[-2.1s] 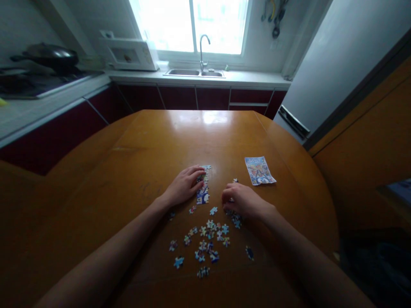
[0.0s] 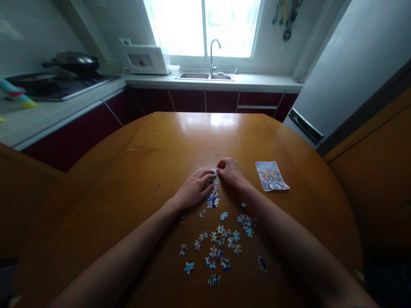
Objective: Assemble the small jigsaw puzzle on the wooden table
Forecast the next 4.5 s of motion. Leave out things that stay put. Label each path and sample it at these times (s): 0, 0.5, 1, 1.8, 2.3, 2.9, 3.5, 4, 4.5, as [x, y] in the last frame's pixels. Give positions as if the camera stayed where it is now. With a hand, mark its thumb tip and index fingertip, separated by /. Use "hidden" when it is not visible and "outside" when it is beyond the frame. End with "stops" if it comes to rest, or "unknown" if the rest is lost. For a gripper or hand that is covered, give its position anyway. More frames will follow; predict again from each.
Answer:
pale blue jigsaw piece: [218, 171] [221, 169] [222, 170] [219, 171] [218, 171] [221, 170] [250, 198] stops
right hand: [218, 169]/[216, 169] [222, 163]/[219, 166] [222, 165]/[221, 167] [221, 173]/[219, 173] [222, 175]/[220, 174] [224, 169]/[221, 167] [254, 196]/[248, 197] [253, 211]/[249, 211] [252, 219]/[249, 221]

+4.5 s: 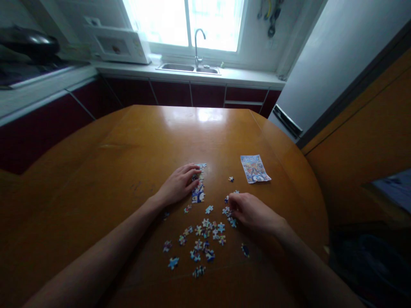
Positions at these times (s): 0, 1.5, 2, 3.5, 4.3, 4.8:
right hand: [236, 211]/[233, 213] [208, 163]/[207, 163] [206, 167]/[206, 167] [209, 170]/[204, 169] [207, 169]/[204, 169] [214, 165]/[207, 164]

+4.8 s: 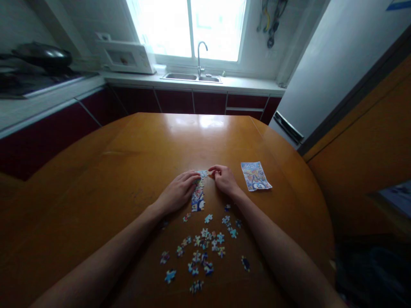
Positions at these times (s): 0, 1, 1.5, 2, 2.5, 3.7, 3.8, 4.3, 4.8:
right hand: [215, 172]/[208, 171] [209, 174]/[205, 176] [209, 174]/[205, 175] [210, 174]/[205, 176] [209, 175]/[205, 176] [206, 176]/[202, 173] [201, 179]/[199, 173] [196, 185]/[194, 177] [195, 186]/[194, 176]

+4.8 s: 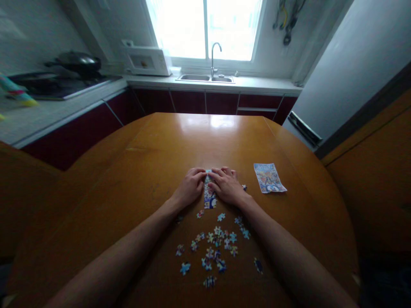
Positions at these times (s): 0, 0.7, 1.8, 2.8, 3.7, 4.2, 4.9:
bright blue jigsaw piece: [233, 237] [233, 237] [233, 237] [233, 237] [233, 237] [233, 237] [232, 196]
right hand: [208, 183]/[207, 174] [209, 182]/[209, 175] [218, 174]/[214, 168] [239, 217]/[237, 218] [235, 207]/[230, 209] [239, 231]/[233, 233] [232, 198]/[229, 199]

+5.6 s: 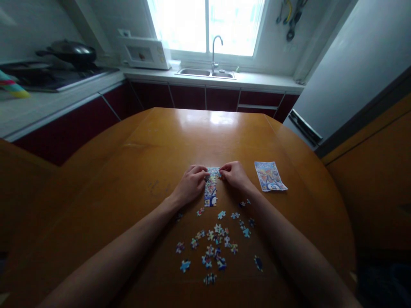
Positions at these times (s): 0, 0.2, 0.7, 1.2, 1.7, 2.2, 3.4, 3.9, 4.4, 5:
right hand: [220, 172]/[217, 173] [222, 169]/[216, 169] [218, 172]/[217, 172] [219, 171]/[219, 170] [222, 173]/[218, 174] [222, 174]/[217, 176] [235, 166]/[231, 163] stops

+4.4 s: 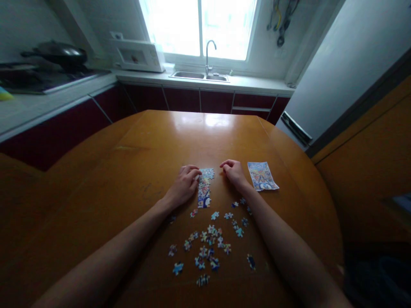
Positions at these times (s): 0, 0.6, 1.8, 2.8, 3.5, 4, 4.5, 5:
pinkish jigsaw piece: [194, 213] [194, 213] [194, 213] [215, 172] [211, 179] stops
left hand: [196, 178]/[202, 176] [195, 178]/[202, 176] [196, 178]/[202, 176] [197, 179]/[203, 178] [200, 182]/[207, 183] stops
right hand: [225, 167]/[220, 167] [226, 167]/[222, 166] [211, 180]/[208, 181] [214, 173]/[214, 173] [213, 178]/[210, 179] [212, 177]/[212, 172] [216, 172]/[216, 172] [216, 179]/[211, 181]

